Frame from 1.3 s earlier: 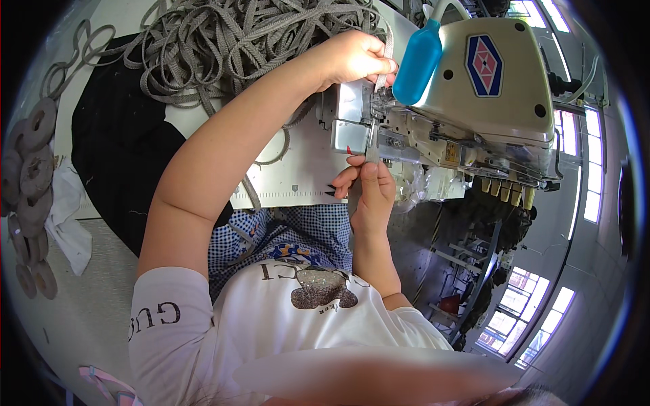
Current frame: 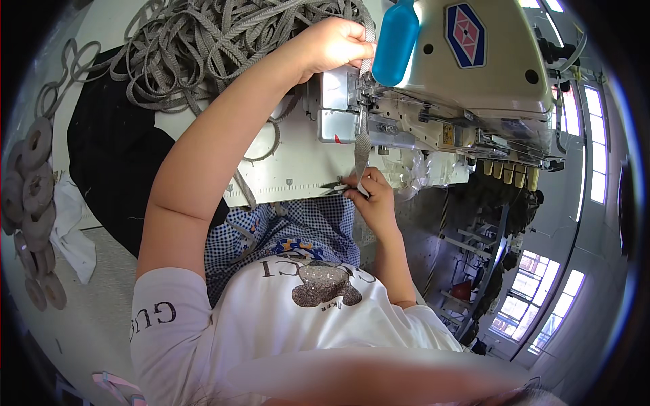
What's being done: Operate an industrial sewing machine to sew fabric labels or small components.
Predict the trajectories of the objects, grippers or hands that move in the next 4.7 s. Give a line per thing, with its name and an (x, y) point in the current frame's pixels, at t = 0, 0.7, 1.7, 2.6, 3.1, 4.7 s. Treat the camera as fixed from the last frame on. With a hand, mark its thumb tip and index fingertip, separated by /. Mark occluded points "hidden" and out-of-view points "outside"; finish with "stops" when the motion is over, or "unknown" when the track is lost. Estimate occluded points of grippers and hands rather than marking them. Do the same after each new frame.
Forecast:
left hand: (375, 50)/(369, 59) (374, 51)/(366, 59) (377, 50)/(376, 56) (377, 51)/(381, 56) stops
right hand: (351, 194)/(350, 177) (367, 172)/(372, 160) (367, 150)/(343, 151) (368, 151)/(344, 150) unknown

